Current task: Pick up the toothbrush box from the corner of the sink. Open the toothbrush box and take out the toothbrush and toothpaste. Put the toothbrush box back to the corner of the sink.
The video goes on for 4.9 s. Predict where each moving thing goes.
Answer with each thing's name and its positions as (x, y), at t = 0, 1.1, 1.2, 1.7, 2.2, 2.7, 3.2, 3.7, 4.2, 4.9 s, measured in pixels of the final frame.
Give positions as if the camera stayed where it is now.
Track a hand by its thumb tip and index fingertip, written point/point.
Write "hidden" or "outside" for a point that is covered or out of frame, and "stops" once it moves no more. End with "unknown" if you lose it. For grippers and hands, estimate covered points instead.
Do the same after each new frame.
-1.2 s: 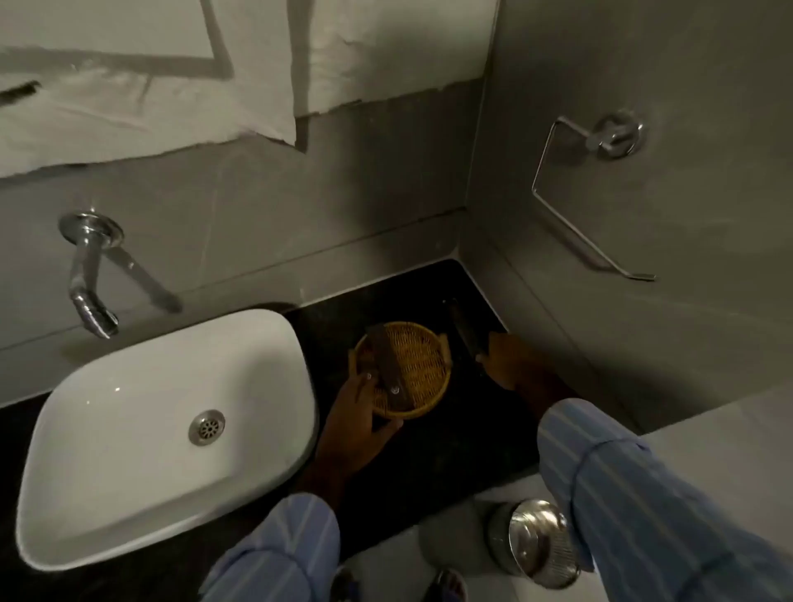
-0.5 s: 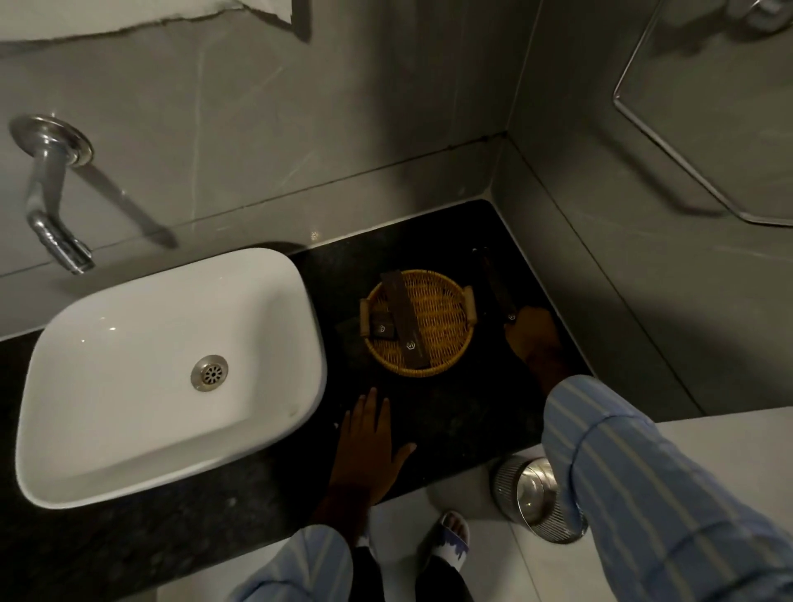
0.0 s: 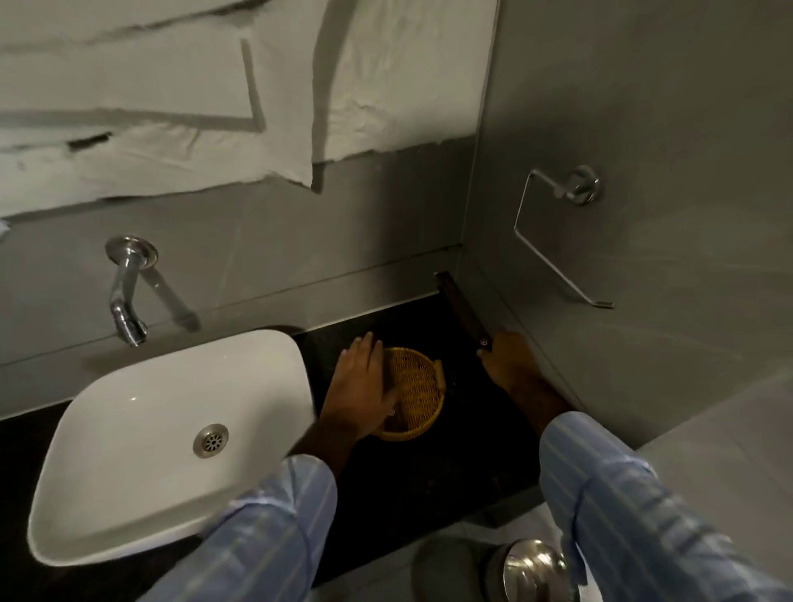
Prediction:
long dark brown toothbrush box: (463, 310) (425, 202) (427, 197) (432, 187) (457, 169) (456, 127) (450, 115) (467, 126) (529, 63) (493, 327)
white toothbrush: hidden hidden hidden hidden hidden hidden (387, 242) (417, 264) (409, 252) (432, 344)
small toothpaste tube: hidden hidden hidden hidden hidden hidden (397, 207) (415, 226) (392, 247) (425, 331)
left hand: (406, 383)/(379, 338) (352, 148)/(358, 151) (352, 144)/(357, 145) (376, 132)/(368, 129) (360, 168)/(357, 149) (358, 188)/(374, 193) (385, 219)/(403, 224) (420, 242)/(419, 244) (387, 270)/(390, 275) (429, 352)/(429, 345)
right hand: (481, 349)/(494, 339) (471, 255)/(473, 233) (473, 250)/(471, 229) (462, 234)/(482, 240) (447, 166)/(435, 168) (440, 131)/(437, 136) (439, 119)/(444, 127) (459, 127)/(465, 138) (511, 58)/(517, 74) (492, 332)/(488, 343)

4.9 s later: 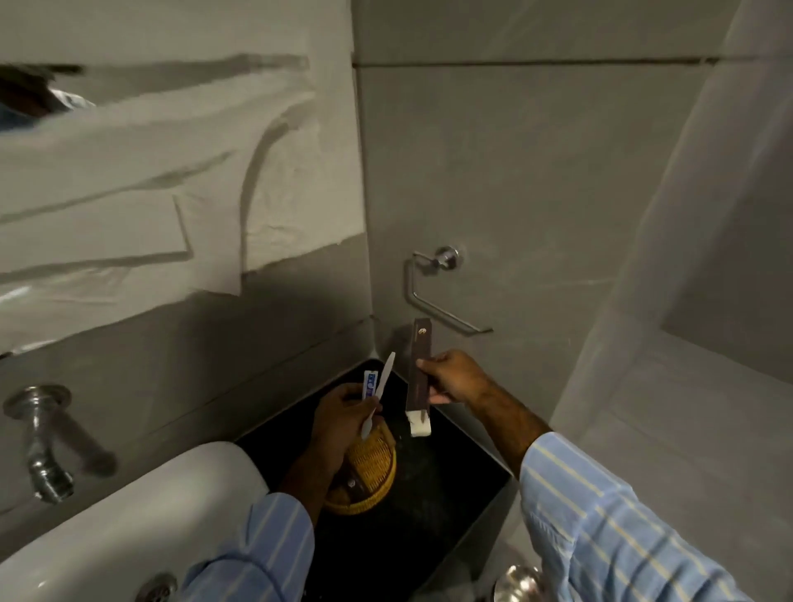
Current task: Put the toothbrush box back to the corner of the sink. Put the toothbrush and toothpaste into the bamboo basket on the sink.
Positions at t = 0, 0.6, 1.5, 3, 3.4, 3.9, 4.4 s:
long dark brown toothbrush box: (419, 370) (498, 525) hidden (507, 591) (507, 591) hidden hidden
white toothbrush: (378, 395) (462, 514) (500, 545) (365, 423) (348, 424) (348, 421) (349, 431)
small toothpaste tube: (369, 386) (456, 500) (496, 533) (385, 411) (381, 402) (367, 414) (366, 427)
left hand: (378, 402)/(376, 397) (461, 523)/(459, 510) (498, 554)/(491, 541) (374, 420)/(375, 414) (344, 410)/(339, 415) (349, 408)/(341, 411) (349, 416)/(341, 409)
right hand: (421, 370)/(421, 380) (506, 519)/(508, 535) (573, 564)/(581, 579) (393, 415)/(390, 411) (380, 410)/(369, 388) (366, 407)/(364, 399) (365, 421)/(364, 413)

